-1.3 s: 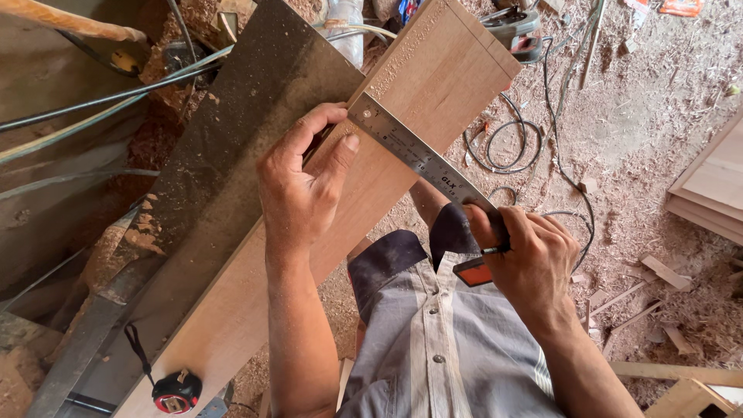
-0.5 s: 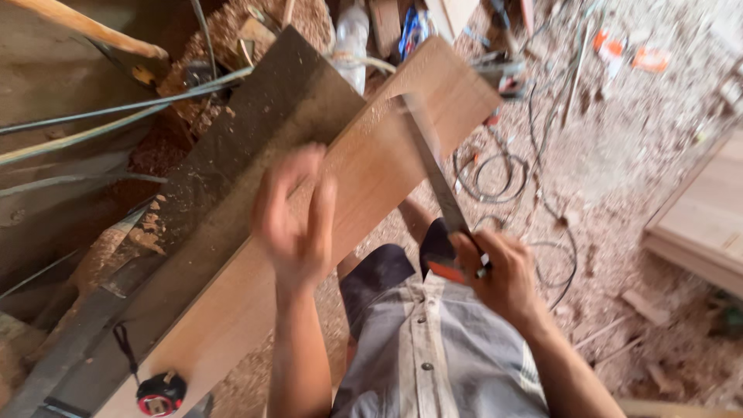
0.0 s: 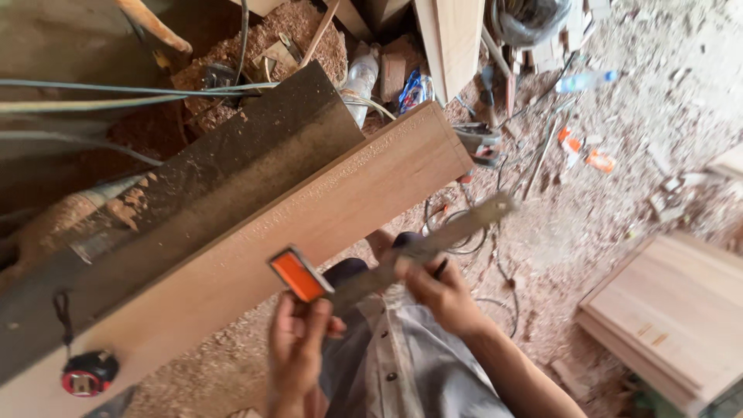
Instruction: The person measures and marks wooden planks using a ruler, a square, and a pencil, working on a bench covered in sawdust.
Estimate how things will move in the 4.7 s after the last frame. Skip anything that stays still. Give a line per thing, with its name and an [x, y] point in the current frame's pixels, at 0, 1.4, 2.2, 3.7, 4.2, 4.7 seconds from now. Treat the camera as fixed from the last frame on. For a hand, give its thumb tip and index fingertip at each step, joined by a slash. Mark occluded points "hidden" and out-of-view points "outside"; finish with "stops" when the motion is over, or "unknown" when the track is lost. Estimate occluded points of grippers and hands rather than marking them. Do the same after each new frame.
steel try square with orange handle: [389, 271] [356, 251] [344, 261] stops
black pencil: [440, 269] [476, 190] [426, 210] [424, 190] [445, 174] [434, 188]
left hand: [321, 301]/[318, 289] [307, 279]/[284, 286] [299, 282]/[278, 288] stops
right hand: [408, 266]/[402, 280] [453, 187]/[443, 195] [392, 219]/[389, 214] [390, 209]/[387, 207] [410, 193]/[407, 189] [399, 207]/[398, 202]

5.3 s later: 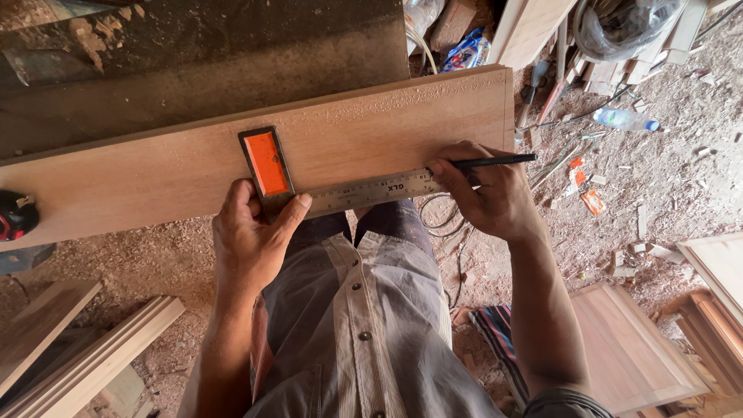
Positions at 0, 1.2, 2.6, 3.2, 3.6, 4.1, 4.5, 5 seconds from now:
black pencil: [484, 161] [486, 161] [577, 168] [593, 164] [556, 164] [547, 153] stops
right hand: [437, 167]/[440, 161] [440, 166]/[443, 162] [536, 154]/[525, 157] [551, 144]/[541, 144] [510, 156]/[504, 158] [501, 149]/[496, 152] stops

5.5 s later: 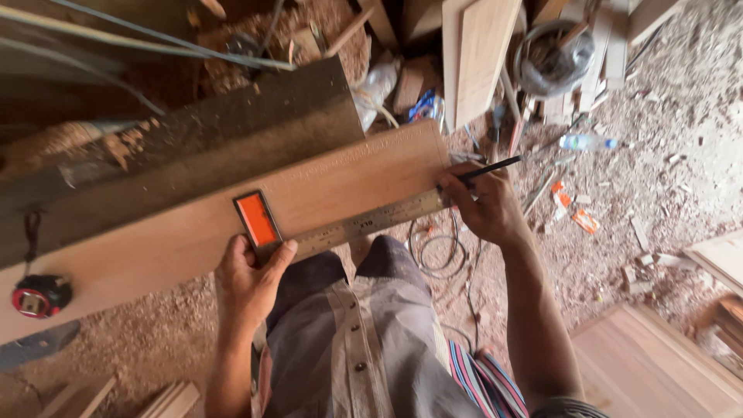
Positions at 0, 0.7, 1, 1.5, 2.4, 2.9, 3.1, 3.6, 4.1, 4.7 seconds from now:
steel try square with orange handle: [344, 230] [326, 250] [300, 305] [328, 231] [354, 188] [359, 198] [358, 199] [357, 199] [363, 192] [363, 191]
black pencil: [481, 172] [467, 211] [357, 332] [368, 269] [434, 225] [437, 241] [425, 241] [397, 231] [426, 243] [427, 241]
left hand: [289, 243]/[267, 243] [254, 251]/[263, 261] [247, 277]/[248, 287] [305, 203]/[282, 169] [336, 143]/[315, 119] [340, 151]/[317, 119] [340, 151]/[317, 121] [341, 151]/[318, 121] [332, 150]/[318, 112] [333, 149]/[320, 113]
right hand: [446, 178]/[444, 178] [480, 236]/[471, 231] [357, 333]/[369, 307] [351, 278]/[349, 284] [431, 242]/[421, 246] [423, 233]/[420, 220] [409, 236]/[409, 223] [385, 230]/[386, 213] [413, 234]/[413, 223] [415, 233]/[416, 220]

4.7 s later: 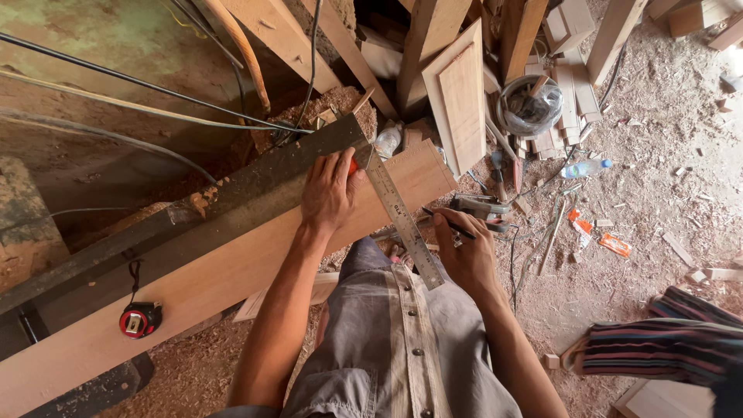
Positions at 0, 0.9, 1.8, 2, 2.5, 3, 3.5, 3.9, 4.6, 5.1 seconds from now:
steel try square with orange handle: [391, 202] [392, 199] [390, 197] [391, 196] [391, 194] [397, 197] [424, 176] [423, 173] [422, 169] [422, 166]
black pencil: [449, 224] [444, 223] [444, 221] [443, 219] [431, 219] [470, 204] [485, 201] [478, 199] [470, 201] [456, 163]
left hand: [362, 171]/[348, 148] [363, 168]/[351, 146] [365, 166]/[349, 144] [366, 166]/[350, 143] [366, 163]/[350, 141] [369, 158]/[355, 140] [396, 144]/[381, 123] [396, 143]/[382, 124] [400, 141]/[385, 121] [397, 140]/[386, 119]
right hand: [438, 218]/[437, 210] [431, 219]/[431, 213] [432, 215]/[431, 208] [431, 215]/[430, 207] [417, 212]/[416, 203] [461, 197]/[460, 185] [477, 192]/[475, 181] [468, 190]/[467, 180] [455, 191]/[453, 187] [448, 161]/[444, 161]

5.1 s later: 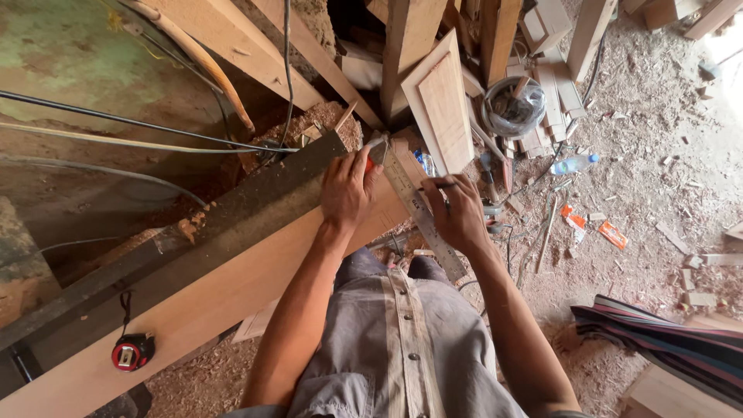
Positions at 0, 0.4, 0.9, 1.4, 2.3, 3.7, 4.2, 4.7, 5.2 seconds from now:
steel try square with orange handle: [405, 190] [406, 192] [405, 190] [407, 190] [404, 190] [317, 385] [371, 378] [368, 356] [366, 359]
black pencil: [438, 187] [445, 198] [442, 194] [464, 210] [453, 231] hidden hidden hidden hidden
left hand: [379, 167]/[366, 146] [381, 168]/[366, 148] [380, 166]/[365, 147] [381, 165]/[365, 146] [365, 176]/[356, 141] outside/[328, 407] [378, 405]/[366, 405] [372, 377]/[366, 376] [374, 373]/[364, 373]
right hand: [430, 186]/[426, 185] [433, 191]/[429, 190] [434, 191]/[429, 188] [454, 207]/[453, 217] [434, 247]/[448, 228] [435, 346]/[414, 335] [417, 332]/[404, 329] [399, 343]/[393, 346] [383, 352]/[382, 355]

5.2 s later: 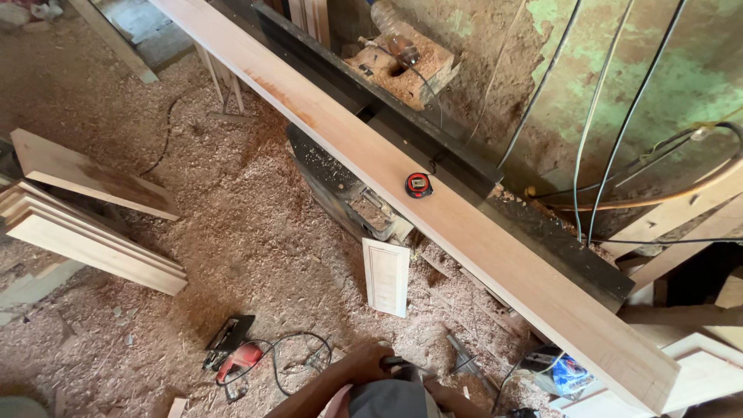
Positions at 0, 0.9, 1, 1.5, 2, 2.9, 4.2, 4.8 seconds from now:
steel try square with orange handle: [402, 367] [413, 341] [416, 345] [436, 346] [448, 371] [445, 369] [452, 362] [393, 313]
black pencil: hidden hidden hidden hidden outside [588, 398] [516, 410] [453, 331]
left hand: [393, 379]/[386, 367] [404, 356]/[396, 350] [406, 358]/[397, 353] [422, 358]/[410, 354] [446, 373]/[437, 365] [437, 370]/[429, 361] [447, 368]/[447, 358] [385, 321]/[385, 314]
right hand: [417, 385]/[408, 383] outside/[460, 405] outside/[461, 412] outside/[491, 417] outside/[548, 414] [581, 386]/[597, 381] [509, 404]/[504, 412] [444, 327]/[449, 327]

